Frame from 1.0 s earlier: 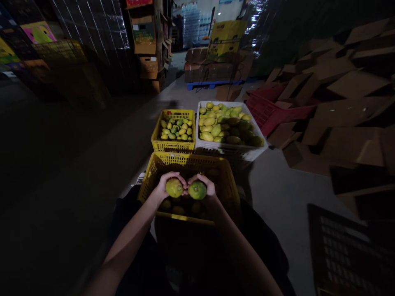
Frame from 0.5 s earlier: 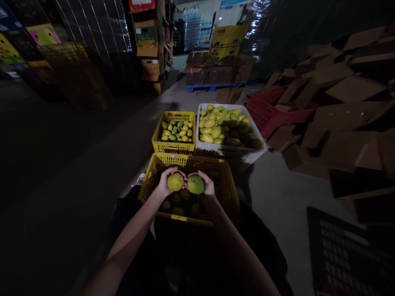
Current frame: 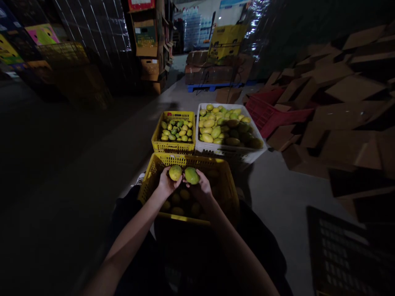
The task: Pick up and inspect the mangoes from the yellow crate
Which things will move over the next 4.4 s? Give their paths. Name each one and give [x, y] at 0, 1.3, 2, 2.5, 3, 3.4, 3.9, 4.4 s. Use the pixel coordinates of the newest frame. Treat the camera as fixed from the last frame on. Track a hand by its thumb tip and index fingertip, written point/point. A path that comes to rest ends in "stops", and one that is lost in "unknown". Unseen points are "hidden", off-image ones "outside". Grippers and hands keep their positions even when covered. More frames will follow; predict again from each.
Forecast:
green mango: [191, 175] hidden hidden [208, 175] [197, 186] [197, 181] [197, 180] [201, 175]
left hand: [171, 167]/[178, 166] [172, 168]/[178, 168] [172, 168]/[179, 167] [172, 167]/[180, 166] [174, 166]/[176, 169] [168, 167]/[176, 163] [168, 169]/[174, 162] [165, 165]/[173, 158]

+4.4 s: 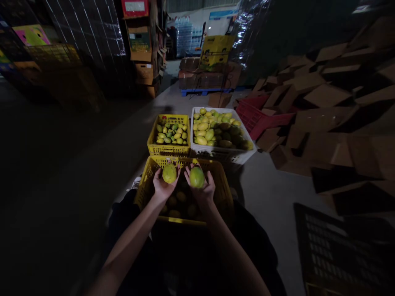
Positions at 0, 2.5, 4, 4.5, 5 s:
yellow-green speckled mango: [169, 173] [160, 180] hidden hidden hidden
green mango: [197, 177] [178, 173] hidden hidden hidden
left hand: [162, 168]/[170, 160] [157, 173]/[161, 171] [216, 126]/[212, 119] [206, 141]/[205, 137] [162, 200]/[161, 197]
right hand: [206, 171]/[200, 164] [183, 154]/[179, 154] unknown

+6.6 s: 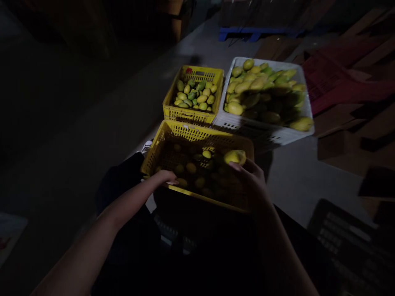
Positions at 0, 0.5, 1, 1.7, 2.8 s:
large yellow mango: [235, 158] [265, 166] [261, 168] [237, 141] [245, 140]
light green mango: hidden hidden hidden [184, 123] [205, 137]
left hand: [179, 184]/[176, 184] [199, 162]/[196, 162] [199, 164]/[196, 161] [184, 120]/[186, 124] [212, 149]/[202, 130]
right hand: [229, 161]/[230, 156] [259, 166]/[257, 163] [263, 167]/[253, 166] [230, 147]/[237, 137] [238, 144]/[234, 139]

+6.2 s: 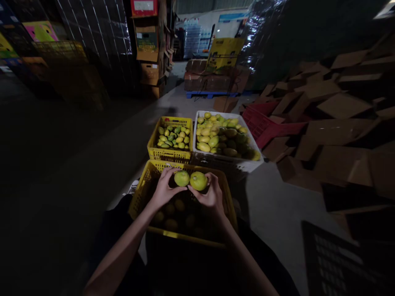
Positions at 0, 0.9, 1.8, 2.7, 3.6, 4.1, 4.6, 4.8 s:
large yellow mango: [198, 181] [199, 177] [194, 180] [193, 180] [191, 182] [189, 183] [192, 185] [191, 186]
left hand: [187, 188]/[181, 171] [175, 175]/[176, 171] [176, 175]/[174, 176] [175, 175]/[175, 176] [171, 176]/[170, 174] [176, 176]/[177, 176] [174, 176]/[175, 177] [176, 179]/[177, 179]
right hand: [191, 186]/[202, 176] [204, 179]/[202, 173] [200, 179]/[194, 177] [198, 180]/[193, 181] [198, 181]/[195, 184] [197, 180]/[192, 182] [194, 179]/[189, 182] [193, 178]/[187, 181]

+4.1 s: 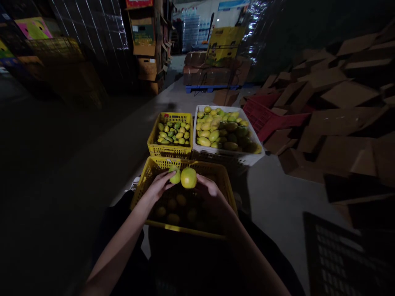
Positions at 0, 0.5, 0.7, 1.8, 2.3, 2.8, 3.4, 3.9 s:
large yellow mango: [189, 178] [192, 180] [191, 180] [197, 185] stops
left hand: [176, 172]/[177, 171] [175, 171]/[176, 172] [176, 174]/[177, 174] [171, 172]/[177, 173] [169, 173]/[177, 174] [171, 171]/[180, 172] [168, 169]/[175, 170] [166, 169]/[176, 170]

